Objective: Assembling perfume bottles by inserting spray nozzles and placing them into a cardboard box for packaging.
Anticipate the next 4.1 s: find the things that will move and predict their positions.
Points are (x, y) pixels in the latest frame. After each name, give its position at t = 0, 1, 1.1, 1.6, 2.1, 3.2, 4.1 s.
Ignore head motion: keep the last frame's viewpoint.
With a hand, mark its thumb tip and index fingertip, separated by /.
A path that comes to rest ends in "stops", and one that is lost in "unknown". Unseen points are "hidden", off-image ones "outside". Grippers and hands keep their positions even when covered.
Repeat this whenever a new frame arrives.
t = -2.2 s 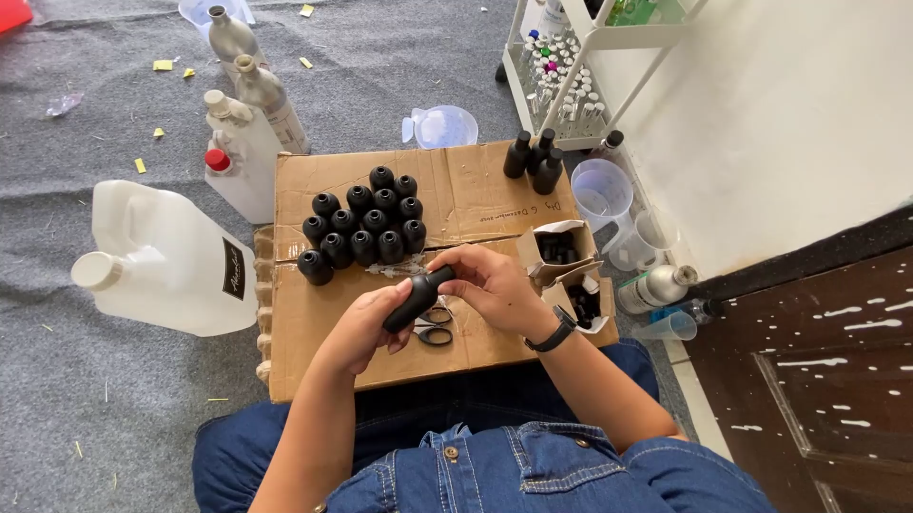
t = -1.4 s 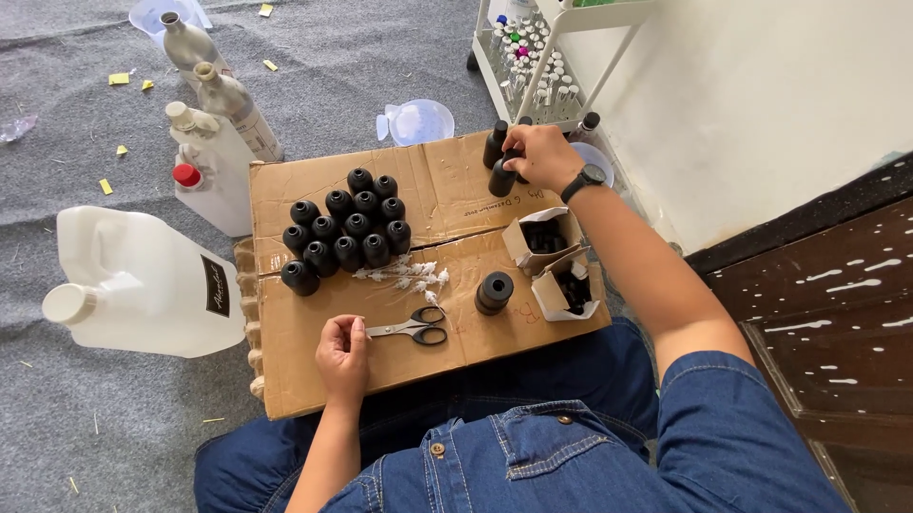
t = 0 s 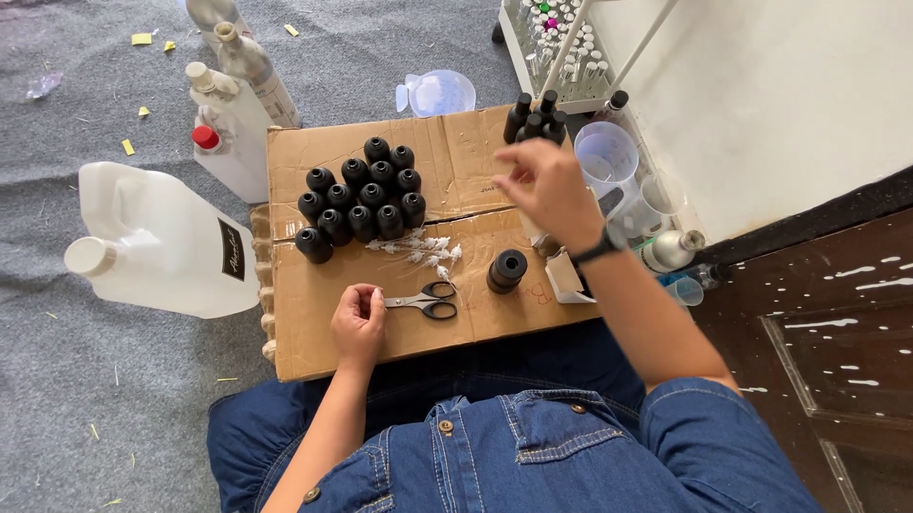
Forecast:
black-handled scissors: (424, 301) (408, 317) (400, 318) (392, 327) (389, 332) (340, 382) (340, 382)
white spray nozzle with tube: hidden hidden hidden hidden (454, 267) (422, 316) (431, 303)
left hand: (376, 294)/(379, 294) (392, 317)/(385, 309) (383, 317)/(377, 310) (377, 324)/(372, 314) (379, 322)/(373, 313) (389, 306)/(392, 289) (435, 310)/(435, 300)
right hand: (498, 180)/(498, 156) (446, 313)/(436, 297) (444, 314)/(433, 298) (448, 296)/(437, 284) (440, 298)/(439, 286) (447, 311)/(450, 308) (441, 295)/(443, 294)

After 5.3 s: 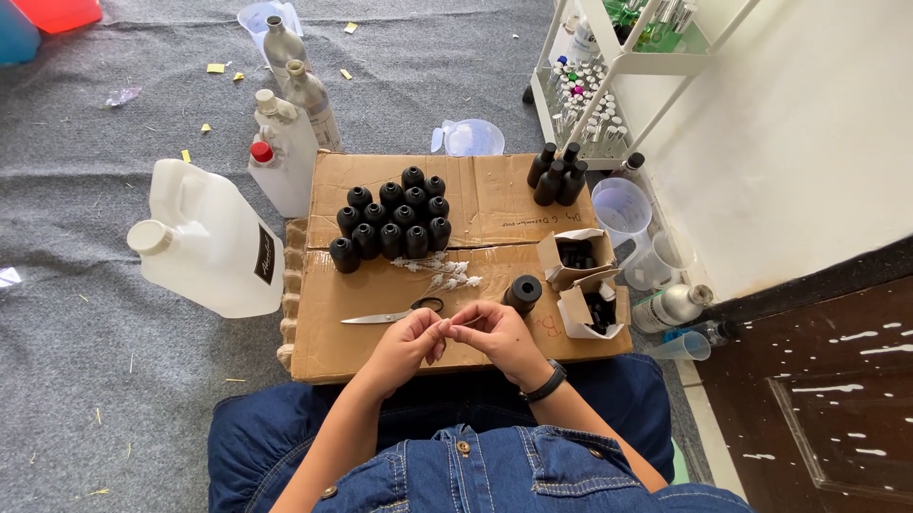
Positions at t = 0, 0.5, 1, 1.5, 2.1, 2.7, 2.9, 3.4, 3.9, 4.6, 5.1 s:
white spray nozzle with tube: (445, 326) (448, 329) (453, 333) (455, 347) (456, 331) (456, 331) (455, 329) (461, 329) (458, 329) (447, 331) (450, 311)
left hand: (446, 320)/(445, 338) (447, 333)/(450, 335) (452, 332)/(451, 332) (454, 350)/(454, 339) (448, 328)/(444, 326) (445, 330)/(441, 326) (447, 332)/(442, 325) (449, 331)/(445, 326) (447, 329)/(441, 322) (444, 319)/(439, 305) (434, 284)/(437, 273)
right hand: (446, 332)/(450, 321) (451, 334)/(456, 323) (454, 331)/(457, 322) (452, 326)/(455, 320) (450, 344)/(456, 325) (451, 339)/(454, 324) (453, 334)/(452, 322) (450, 345)/(456, 320) (451, 342)/(455, 320) (455, 334)/(450, 323) (462, 308)/(455, 301)

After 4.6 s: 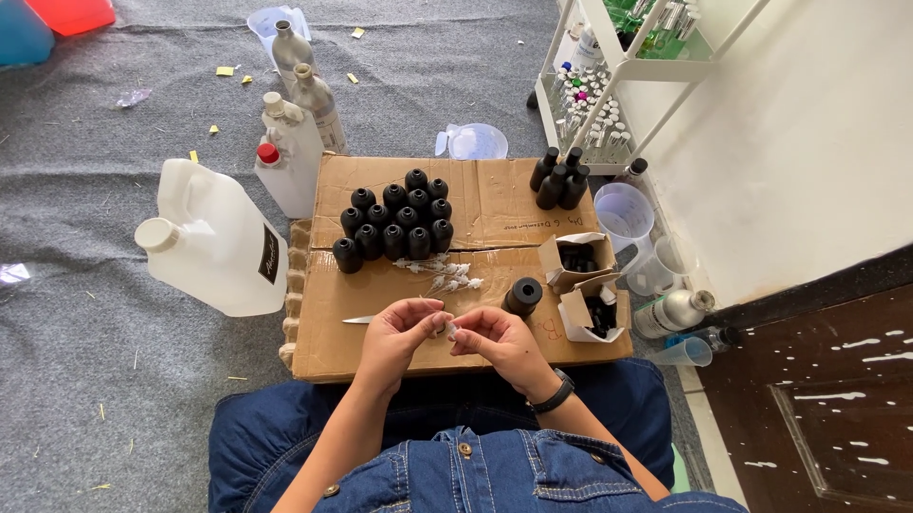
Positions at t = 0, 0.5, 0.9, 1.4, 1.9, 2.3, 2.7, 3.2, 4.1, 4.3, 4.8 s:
black-handled scissors: (364, 319) (364, 319) (364, 319) (364, 319) (364, 319) (364, 319) (364, 319) (364, 319) (364, 319) (364, 319) (427, 312)
white spray nozzle with tube: (449, 329) (453, 309) (451, 291) (459, 278) (458, 272) (446, 291) (449, 299) (463, 301) (462, 311) (457, 313) (414, 308)
left hand: (447, 317)/(442, 304) (438, 282)/(441, 272) (441, 254)/(440, 245) (408, 236)/(408, 227) (454, 272)/(455, 264) (438, 257)/(437, 256) (427, 257)/(430, 258) (431, 259)/(432, 261) (461, 295)/(467, 291) (453, 290)/(459, 287) (405, 277)/(414, 275)
right hand: (458, 332)/(452, 321) (465, 307)/(458, 300) (461, 294)/(460, 287) (460, 286)/(473, 280) (459, 291)/(464, 276) (451, 303)/(457, 289) (464, 301)/(461, 292) (478, 295)/(466, 288) (474, 302)/(458, 304) (468, 303)/(453, 308) (450, 318)/(439, 320)

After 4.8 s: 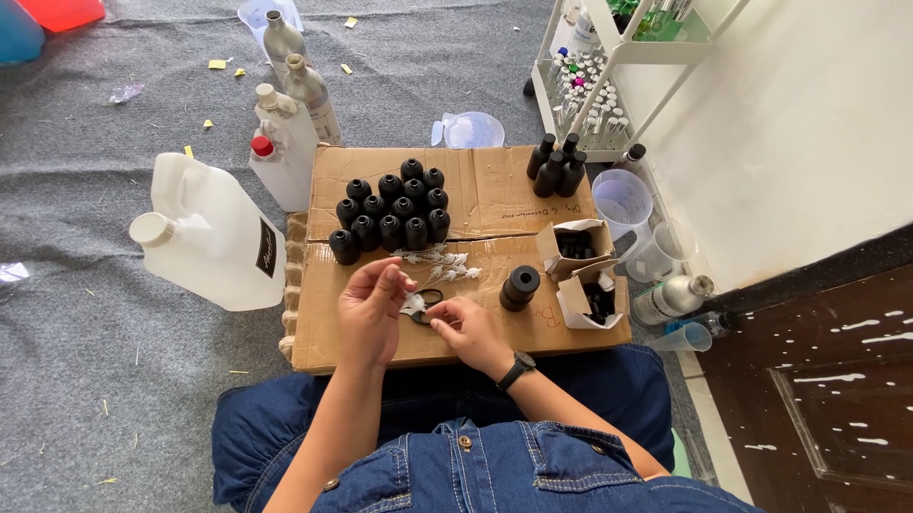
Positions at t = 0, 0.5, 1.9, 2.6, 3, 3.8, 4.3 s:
black-handled scissors: (421, 306) (407, 305) (466, 286) (456, 293) (454, 295) (463, 306) (455, 305)
white spray nozzle with tube: (411, 302) (351, 311) (424, 257) (439, 263) (438, 265) (450, 268) (430, 266)
left hand: (401, 271)/(410, 268) (337, 266)/(350, 264) (423, 261)/(421, 249) (445, 265)/(441, 257) (444, 267)/(441, 260) (452, 271)/(451, 264) (428, 267)/(432, 254)
right hand: (447, 311)/(437, 313) (434, 312)/(429, 304) (450, 321)/(441, 302) (438, 327)/(447, 320) (436, 326)/(449, 326) (442, 326)/(456, 335) (452, 331)/(455, 330)

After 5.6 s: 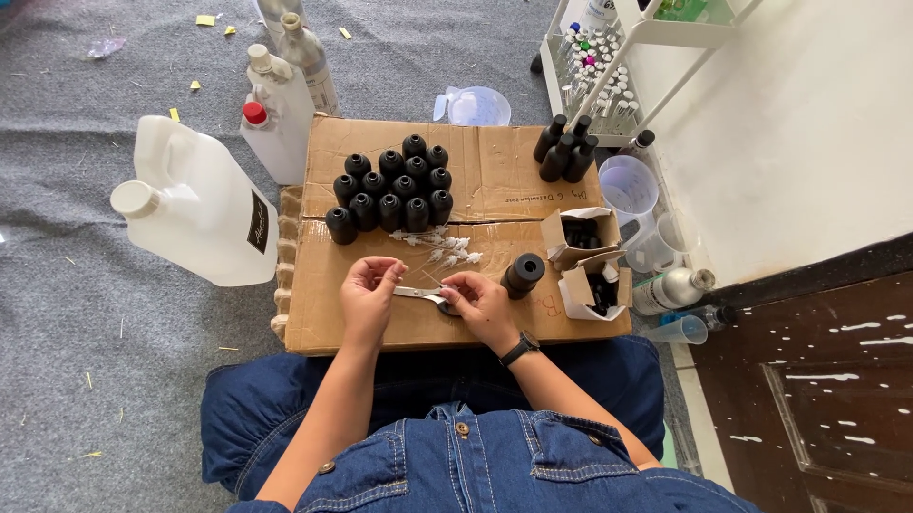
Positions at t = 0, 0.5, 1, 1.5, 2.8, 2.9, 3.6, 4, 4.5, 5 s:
white spray nozzle with tube: (438, 284) (451, 244) (461, 236) (471, 227) (510, 200) (510, 197) (467, 210) (452, 220) (453, 237) (445, 239)
uncapped black perfume bottle: (441, 207) (441, 207) (437, 199) (447, 209) (418, 230) (421, 232) (432, 240) (431, 244) (433, 258) (427, 266)
left hand: (403, 265)/(395, 262) (370, 270)/(365, 270) (378, 270)/(373, 269) (367, 257)/(367, 255) (419, 220)/(425, 214) (422, 222)/(426, 216) (431, 231)/(438, 228) (429, 234)/(438, 233) (432, 241)/(439, 255) (427, 238)/(431, 264)
right hand: (441, 291)/(442, 281) (461, 233)/(452, 226) (429, 211)/(444, 184) (438, 217)/(460, 195) (504, 206)/(517, 189) (506, 201)/(523, 186) (465, 214)/(466, 197) (452, 227)/(449, 207) (460, 240)/(456, 230) (450, 245)/(450, 241)

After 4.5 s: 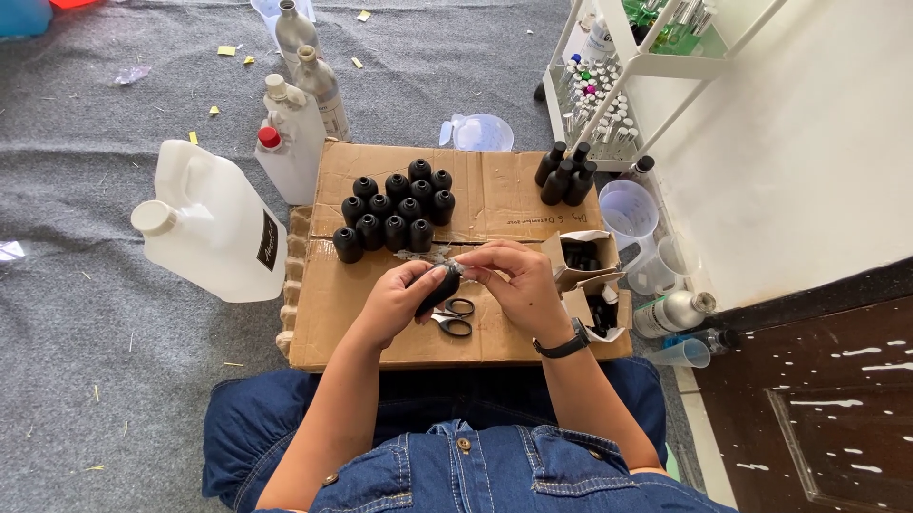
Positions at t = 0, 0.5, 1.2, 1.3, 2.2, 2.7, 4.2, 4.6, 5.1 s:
left hand: (438, 269)/(443, 282) (433, 267)/(435, 292) (435, 268)/(438, 291) (437, 268)/(440, 289) (443, 267)/(445, 293) (446, 273)/(442, 294) (446, 276)/(444, 297) stops
right hand: (465, 270)/(461, 260) (455, 274)/(455, 271) (455, 267)/(455, 265) (455, 266)/(455, 265) (470, 275)/(464, 268) (463, 278)/(462, 273) (465, 280)/(462, 275) (459, 281)/(453, 278) (460, 277)/(451, 272)

